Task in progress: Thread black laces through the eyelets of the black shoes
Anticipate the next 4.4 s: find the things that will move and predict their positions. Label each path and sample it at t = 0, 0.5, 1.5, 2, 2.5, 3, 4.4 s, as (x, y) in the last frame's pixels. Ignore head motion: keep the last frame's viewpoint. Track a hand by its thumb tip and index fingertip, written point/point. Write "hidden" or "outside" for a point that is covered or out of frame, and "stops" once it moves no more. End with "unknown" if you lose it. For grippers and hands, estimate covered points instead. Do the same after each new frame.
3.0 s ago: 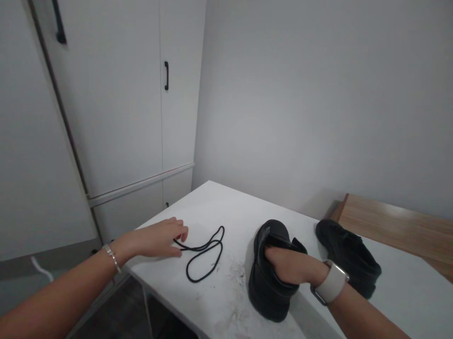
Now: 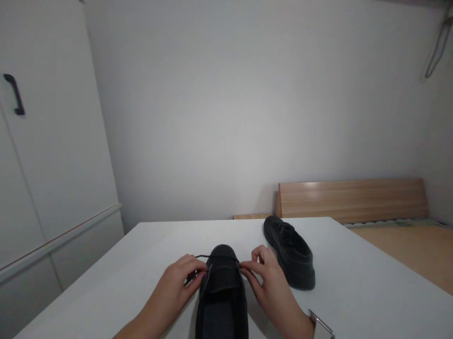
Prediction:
black shoelace: (221, 257) (225, 258) (223, 243) (221, 243) (224, 243) (226, 239) (218, 242)
left hand: (206, 271)/(209, 276) (210, 262)/(216, 263) (223, 237)/(225, 242) (224, 229)/(222, 227) (212, 257)/(216, 254) (221, 249)/(217, 251) (201, 279)/(198, 276)
right hand: (245, 268)/(235, 269) (246, 267)/(234, 260) (227, 234)/(222, 237) (225, 231)/(218, 227) (228, 233)/(222, 234) (229, 221)/(225, 224) (200, 236)/(188, 244)

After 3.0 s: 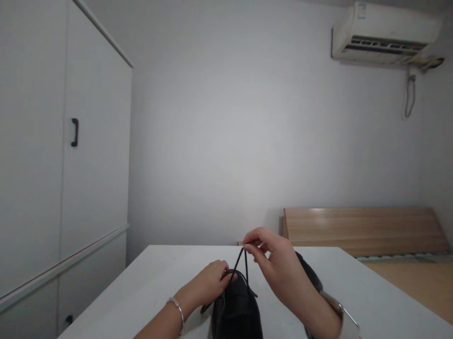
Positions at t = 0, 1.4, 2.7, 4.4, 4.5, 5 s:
black shoe: (236, 311) (236, 311) (236, 311) (236, 311) (236, 311) (237, 332)
black shoelace: (241, 264) (232, 267) (200, 312) (229, 253) (230, 272) (225, 252)
left hand: (234, 276)/(229, 278) (211, 311)/(208, 307) unknown
right hand: (246, 245)/(243, 248) (225, 256)/(218, 262) (223, 282)/(213, 286) (227, 282)/(215, 288) (235, 260)/(225, 267) (241, 165)/(242, 169)

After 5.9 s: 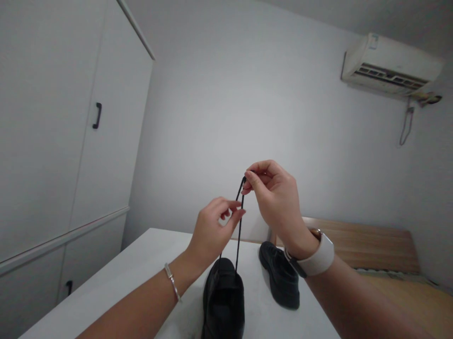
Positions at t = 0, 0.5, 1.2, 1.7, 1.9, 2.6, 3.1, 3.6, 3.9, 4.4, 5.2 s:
black shoelace: (238, 231) (233, 252) (231, 268) (233, 271) (232, 270) (231, 271) (230, 271) (230, 270) (229, 269) (216, 275) hidden
left hand: (242, 210)/(241, 210) (215, 183)/(222, 187) (184, 232)/(180, 232) (211, 274)/(218, 276) (209, 275)/(217, 275) (213, 274)/(219, 276) (212, 274)/(216, 280) (213, 274)/(220, 276) (215, 274)/(219, 278) (209, 275)/(220, 275) (222, 270)/(225, 272)
right hand: (247, 172)/(249, 175) (283, 180)/(282, 186) (274, 251)/(271, 250) (247, 277)/(242, 283) (247, 278)/(241, 282) (246, 277)/(241, 282) (246, 278)/(240, 282) (245, 277)/(239, 283) (242, 274)/(236, 275) (245, 281)/(233, 280) (241, 270)/(231, 269)

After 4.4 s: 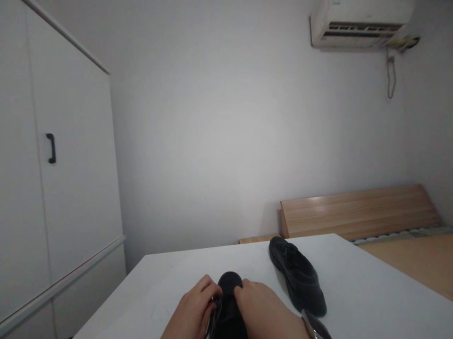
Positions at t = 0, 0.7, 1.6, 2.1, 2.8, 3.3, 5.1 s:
black shoelace: (214, 303) hidden (218, 243) (211, 261) (213, 301) (224, 298) (231, 302)
left hand: (208, 304)/(221, 301) (221, 296)/(227, 295) (218, 236)/(221, 236) (214, 245)/(221, 242) (170, 271)/(174, 276) (188, 302)/(193, 309) (217, 318)/(224, 318)
right hand: (251, 303)/(237, 304) (244, 289)/(233, 289) (224, 241)/(221, 242) (217, 249)/(219, 234) (275, 261)/(272, 259) (264, 277)/(259, 276) (254, 307)/(239, 309)

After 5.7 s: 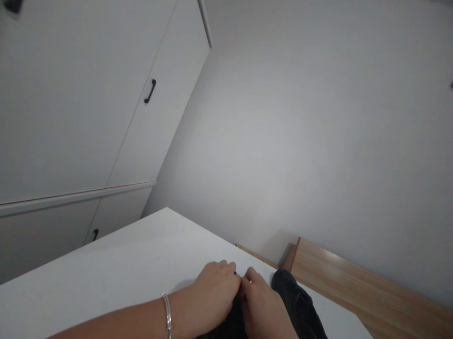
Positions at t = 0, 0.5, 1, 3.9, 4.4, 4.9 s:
black shoelace: (238, 280) (250, 285) (245, 284) hidden hidden (242, 293)
left hand: (230, 291)/(233, 290) (255, 251)/(257, 256) (262, 270)/(261, 266) (229, 317)/(228, 318) (226, 314)/(226, 314) (242, 279)/(243, 283)
right hand: (251, 294)/(237, 290) (267, 262)/(265, 261) (263, 257)/(260, 253) unknown

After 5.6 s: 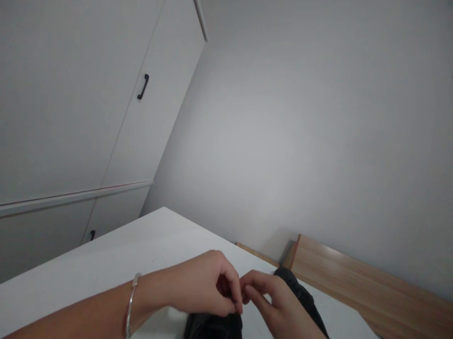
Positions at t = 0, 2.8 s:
left hand: (233, 311)/(244, 317) (239, 312)/(236, 324)
right hand: (242, 285)/(236, 300) (235, 304)/(227, 314)

